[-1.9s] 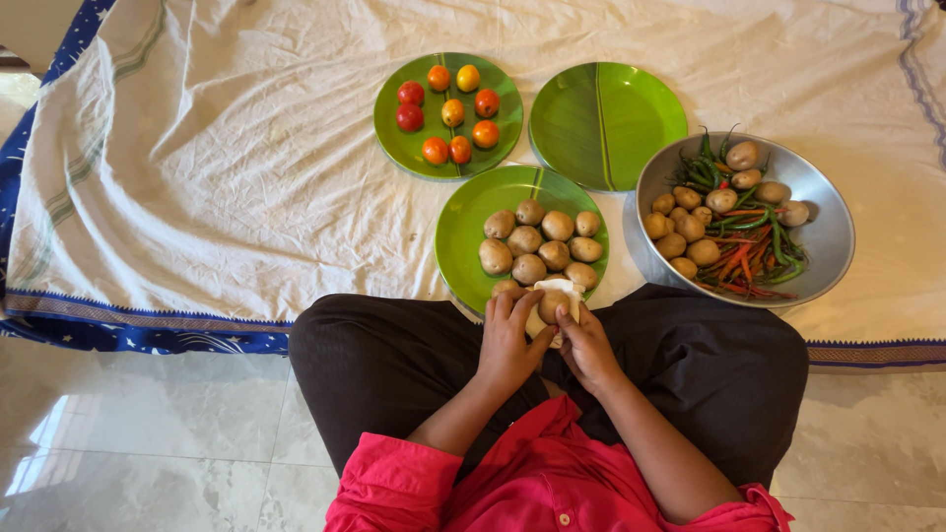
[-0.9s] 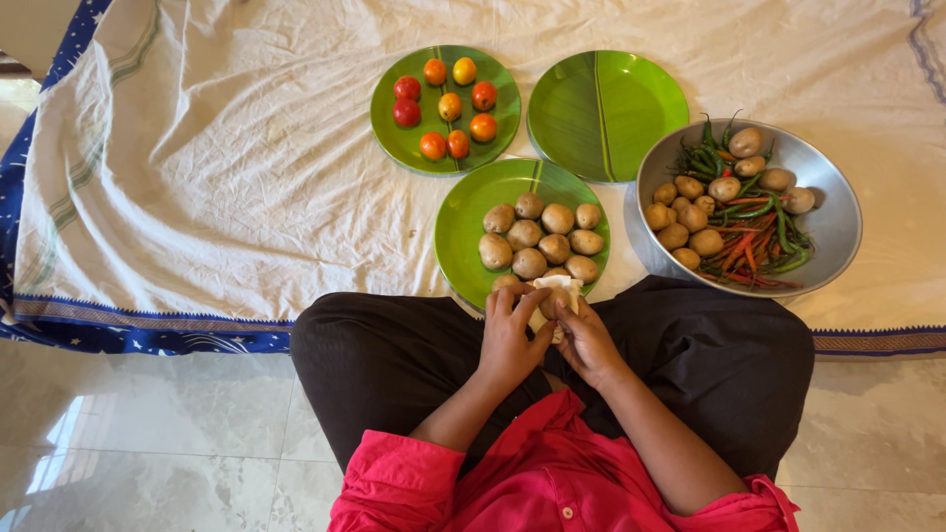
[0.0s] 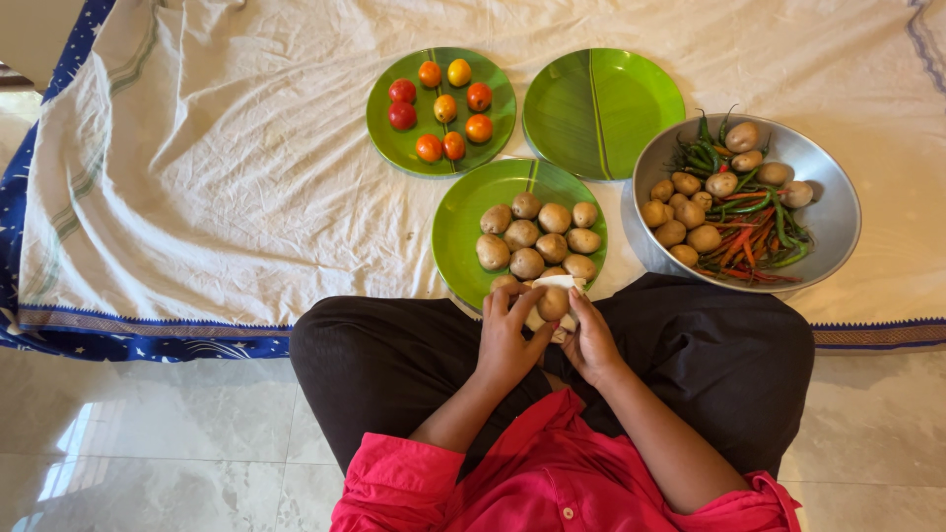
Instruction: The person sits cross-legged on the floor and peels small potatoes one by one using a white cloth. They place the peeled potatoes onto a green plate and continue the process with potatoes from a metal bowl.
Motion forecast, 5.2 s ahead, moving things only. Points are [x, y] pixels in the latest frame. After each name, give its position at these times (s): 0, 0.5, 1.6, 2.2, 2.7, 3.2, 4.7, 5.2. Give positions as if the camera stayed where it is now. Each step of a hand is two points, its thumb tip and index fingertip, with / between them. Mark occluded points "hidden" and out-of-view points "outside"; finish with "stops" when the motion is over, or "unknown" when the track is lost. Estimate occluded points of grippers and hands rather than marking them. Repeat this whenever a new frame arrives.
small white cloth: [560, 290] [559, 288] [556, 295] [567, 293] [559, 292] [556, 291] [550, 294] [546, 306]
right hand: [576, 293]/[556, 289] [572, 292]/[550, 286] [557, 300]/[541, 293] [568, 292]/[552, 287] [553, 306]/[546, 292] [568, 294]/[546, 292] [566, 290]/[543, 288] [572, 287]/[544, 291]

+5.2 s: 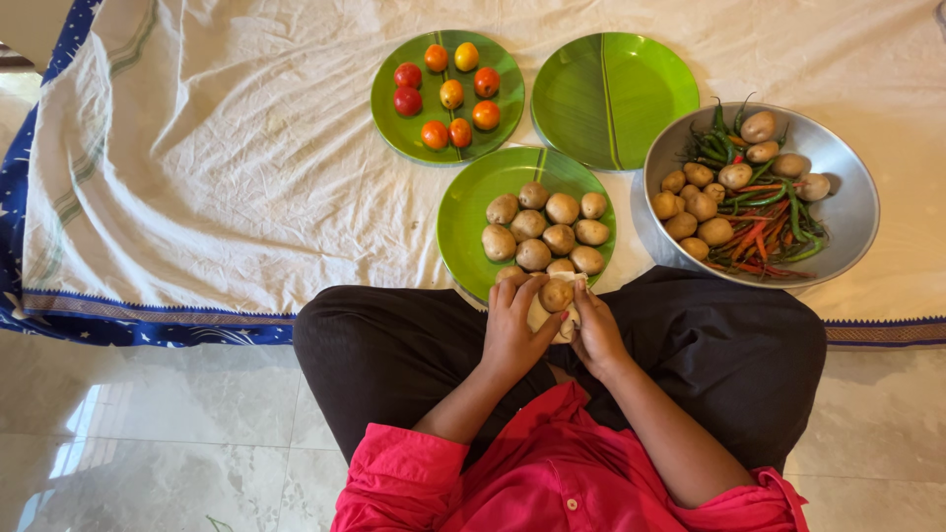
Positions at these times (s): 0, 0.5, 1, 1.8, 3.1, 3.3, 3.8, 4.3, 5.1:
small white cloth: [556, 299] [561, 285] [556, 290] [561, 286] [557, 286] [557, 285] [550, 289] [544, 300] [572, 282]
left hand: [562, 317]/[544, 275] [557, 316]/[544, 275] [561, 315]/[545, 279] [560, 318]/[552, 297] [554, 322]/[545, 286] [554, 320]/[545, 286] [553, 317]/[543, 285] [555, 315]/[540, 285] [559, 321]/[556, 288]
right hand: [582, 280]/[553, 283] [573, 288]/[549, 281] [581, 287]/[557, 286] [570, 292]/[551, 284] [560, 299]/[550, 286] [561, 298]/[550, 287] [565, 296]/[551, 280] [570, 293]/[545, 287] [575, 289]/[568, 281]

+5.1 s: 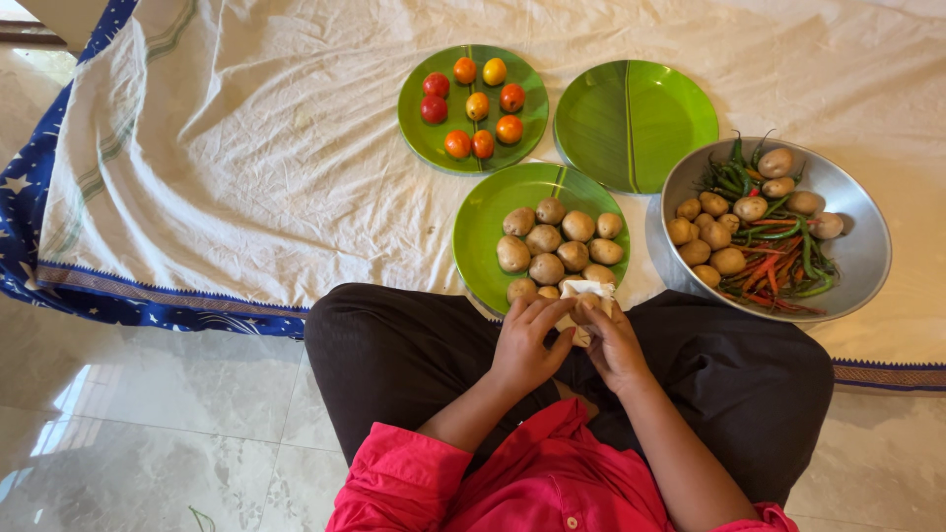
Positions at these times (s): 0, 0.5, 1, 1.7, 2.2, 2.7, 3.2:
small brown potato: [584, 309] [572, 302] [568, 306] [567, 311] stops
small white cloth: [587, 296] [580, 292] [589, 300] [575, 300] [573, 303] [573, 301] [565, 310]
left hand: [572, 332]/[572, 300] [566, 322]/[559, 287] [571, 327]/[556, 287] [566, 332]/[563, 294] [567, 330]/[564, 292] [567, 338]/[554, 288] [569, 339]/[560, 297]
right hand: [588, 304]/[581, 295] [592, 300]/[571, 292] [591, 299]/[577, 291] [580, 310]/[568, 299] [590, 301]/[565, 295] [572, 305]/[557, 296] [591, 297]/[569, 293]

